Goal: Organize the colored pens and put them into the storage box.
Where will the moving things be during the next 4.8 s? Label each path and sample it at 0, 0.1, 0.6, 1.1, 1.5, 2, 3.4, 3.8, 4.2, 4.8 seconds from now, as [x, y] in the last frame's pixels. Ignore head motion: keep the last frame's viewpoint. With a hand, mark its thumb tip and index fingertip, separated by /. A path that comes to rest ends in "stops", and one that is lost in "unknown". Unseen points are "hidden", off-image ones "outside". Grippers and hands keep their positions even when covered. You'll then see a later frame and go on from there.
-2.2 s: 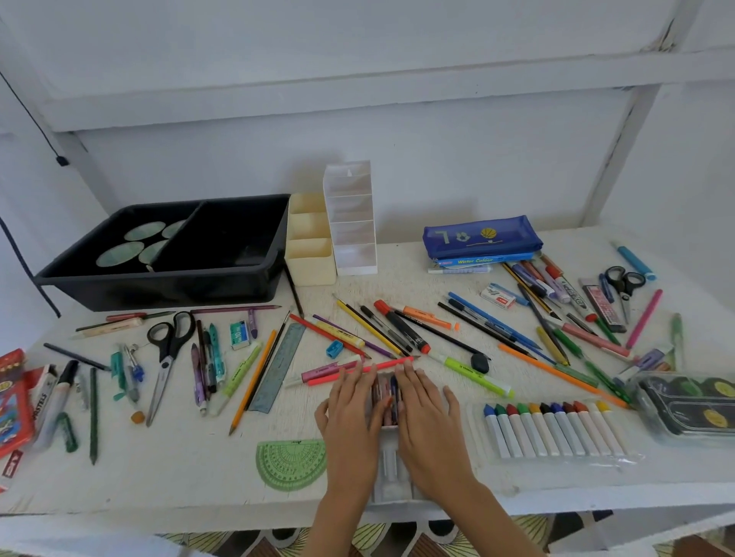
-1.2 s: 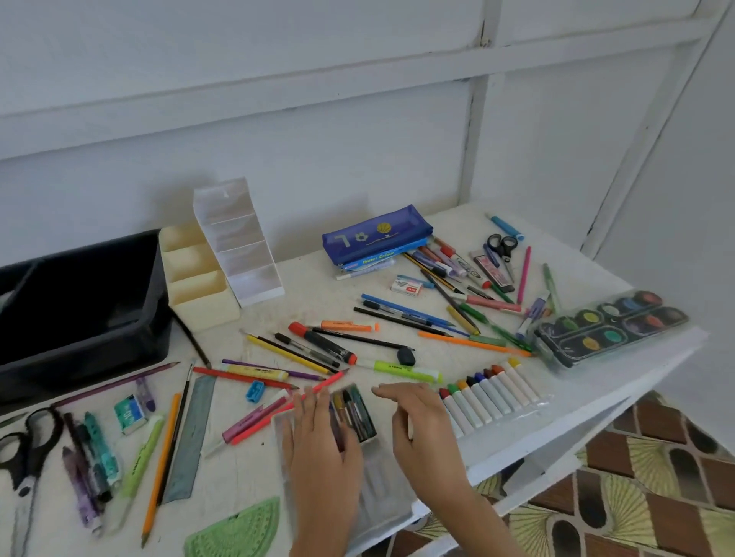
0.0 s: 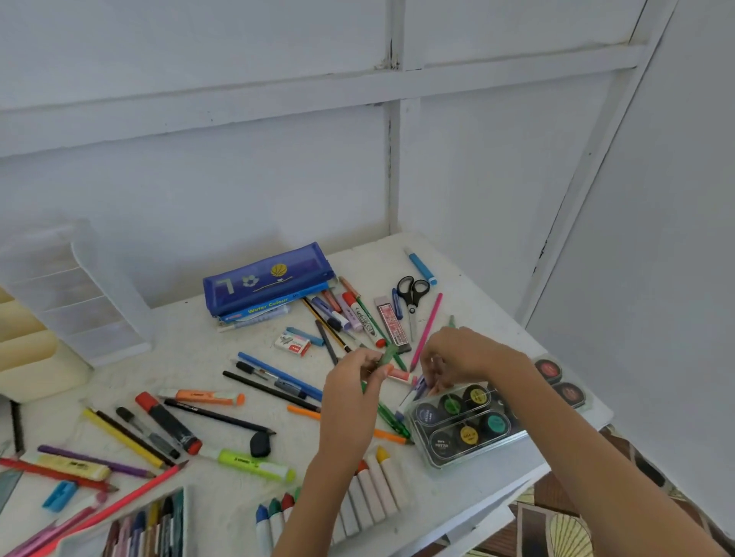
light green crayon: [388, 355] [387, 356] [307, 373] [117, 500] outside outside outside outside outside outside
orange crayon: hidden hidden [356, 365] [210, 481] [115, 532] outside outside outside outside outside
left hand: [388, 363]/[389, 360] [389, 364]/[391, 363] [315, 377]/[306, 365] [126, 501]/[108, 471] outside outside/[40, 552] outside/[87, 543] outside/[89, 533] [121, 508]/[141, 476] [341, 380]/[332, 384]
right hand: [433, 386]/[427, 385] [431, 387]/[426, 384] [370, 380]/[360, 368] [200, 500]/[196, 465] outside/[108, 509] outside/[80, 526] outside outside [222, 488]/[177, 496] [383, 380]/[359, 378]

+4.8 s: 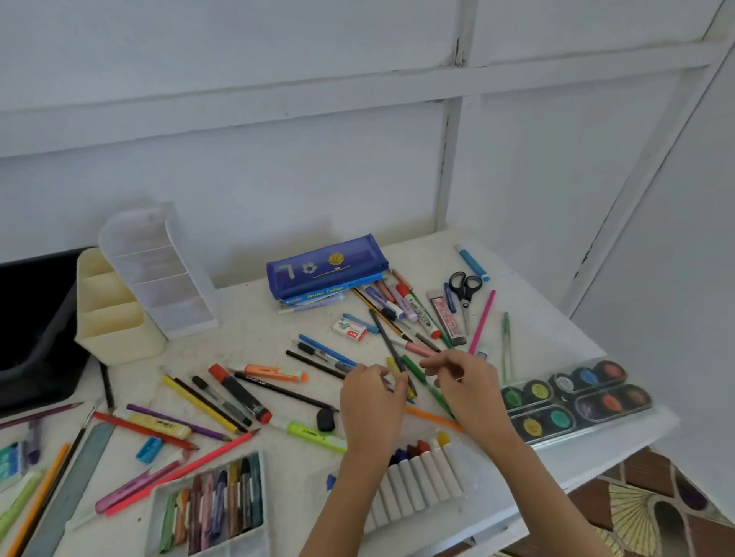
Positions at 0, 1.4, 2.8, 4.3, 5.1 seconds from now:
yellow crayon: [396, 372] [371, 301] [130, 505] [96, 550] outside
peach crayon: [399, 278] [399, 274] [193, 460] [168, 518] [168, 518]
clear plastic crayon tray: [209, 540] [209, 540] [209, 540] [204, 555] [212, 547]
left hand: [403, 365]/[391, 369] [374, 296]/[355, 287] [122, 482]/[148, 481] [96, 549]/[123, 550] [82, 553]/[109, 556]
right hand: [444, 368]/[421, 365] [400, 268]/[402, 273] [191, 457]/[193, 422] [194, 512]/[180, 483] [229, 527]/[209, 483]

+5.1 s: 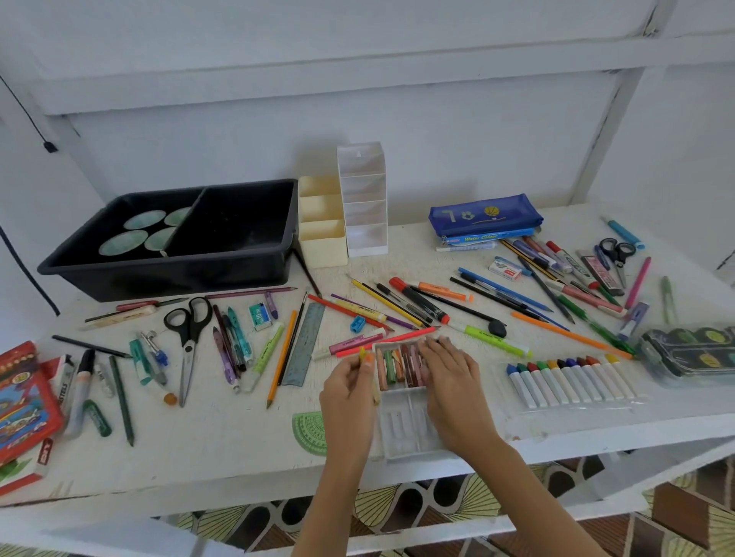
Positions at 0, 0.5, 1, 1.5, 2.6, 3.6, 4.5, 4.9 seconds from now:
yellow crayon: [367, 365] [408, 390] [399, 421] [392, 439] [385, 420] stops
blue crayon: [513, 265] [513, 265] [513, 265] [513, 265] [513, 265] [526, 252] [536, 241] [492, 283]
red-orange crayon: [538, 243] [538, 243] [538, 243] [538, 243] [538, 243] hidden [537, 235] [502, 304]
clear plastic crayon tray: [418, 393] [416, 378] stops
left hand: [368, 355]/[380, 363] [405, 397]/[381, 356] [419, 455]/[379, 388] [417, 454]/[377, 388] [529, 292]/[513, 266] [545, 263]/[512, 230] [521, 245]/[502, 233] [473, 285]/[463, 270]
right hand: [432, 382]/[419, 348] [405, 416]/[402, 400] [394, 417]/[396, 389] [386, 423]/[386, 420] [558, 300]/[538, 310] [532, 228]/[538, 231] [538, 233]/[541, 247] [500, 298]/[501, 282]

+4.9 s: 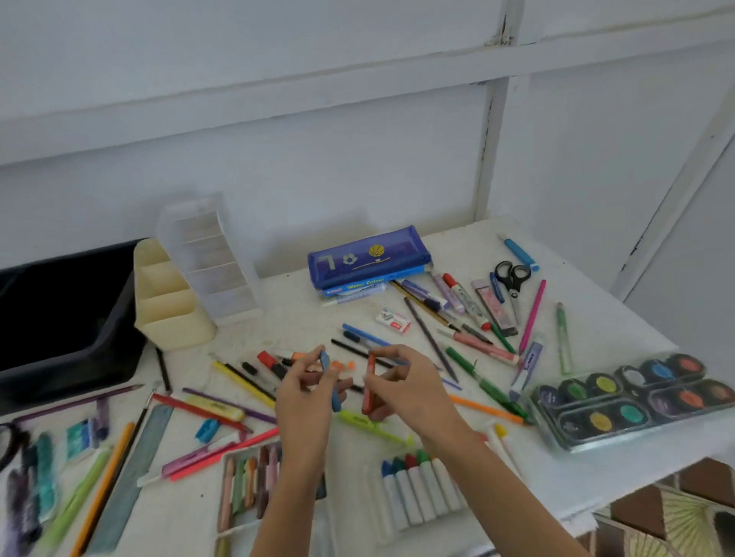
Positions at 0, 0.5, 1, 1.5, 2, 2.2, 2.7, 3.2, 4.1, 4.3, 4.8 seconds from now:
blue crayon: [330, 380] [234, 515] outside outside stops
red-orange crayon: [369, 384] [275, 528] outside outside outside outside outside outside stops
left hand: [335, 362]/[325, 343] [229, 496]/[222, 470] [232, 550]/[221, 527] outside/[202, 520] outside/[220, 514] outside/[218, 507] outside/[211, 505] outside/[212, 502] outside outside outside
right hand: [365, 378]/[368, 354] [277, 517]/[285, 477] outside/[241, 532] outside/[222, 543] outside/[234, 534] outside/[231, 530] outside [256, 532]/[269, 474] outside outside outside

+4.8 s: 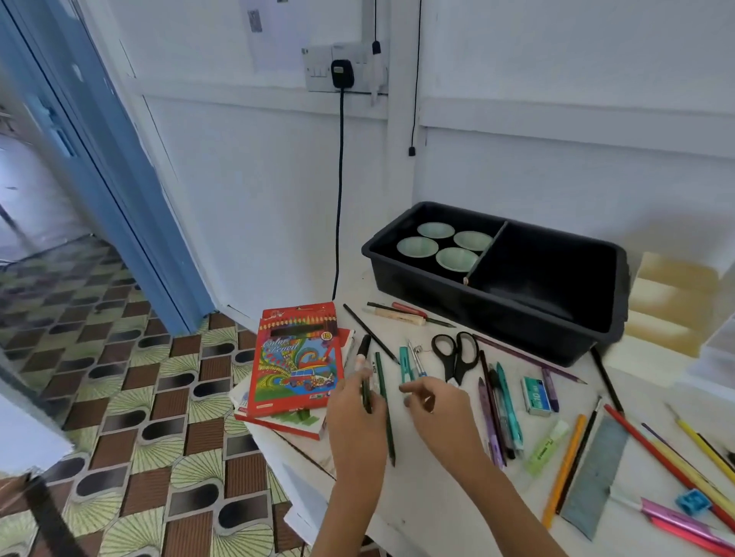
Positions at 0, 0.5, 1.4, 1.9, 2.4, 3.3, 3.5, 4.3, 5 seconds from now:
dark green crayon: [366, 393] [300, 370] [574, 520] outside outside outside outside hidden hidden
white crayon: [373, 372] [372, 370] [685, 550] outside outside outside outside hidden hidden
left hand: [372, 387]/[370, 364] [317, 366]/[300, 350] [583, 512]/[558, 458] outside outside outside outside outside/[690, 543] [535, 423]/[513, 380]
right hand: [411, 394]/[398, 386] [368, 385]/[375, 394] [706, 534]/[712, 524] outside outside outside outside outside [567, 396]/[567, 392]

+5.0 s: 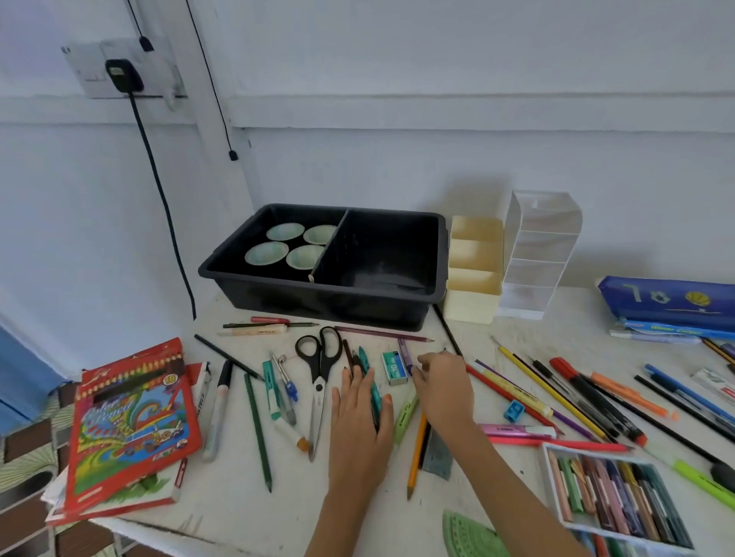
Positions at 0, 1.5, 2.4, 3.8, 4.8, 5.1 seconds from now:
purple crayon: [405, 355] [358, 401] [587, 506] outside outside hidden
gray crayon: [286, 405] hidden [550, 513] outside outside hidden
left hand: [387, 395]/[369, 360] [298, 424]/[289, 407] [534, 476]/[523, 449] outside/[656, 535] outside/[657, 525] [483, 517]/[509, 475]
right hand: [415, 359]/[417, 354] [363, 376]/[362, 375] [580, 496]/[587, 457] outside/[688, 549] outside [598, 532]/[578, 493]

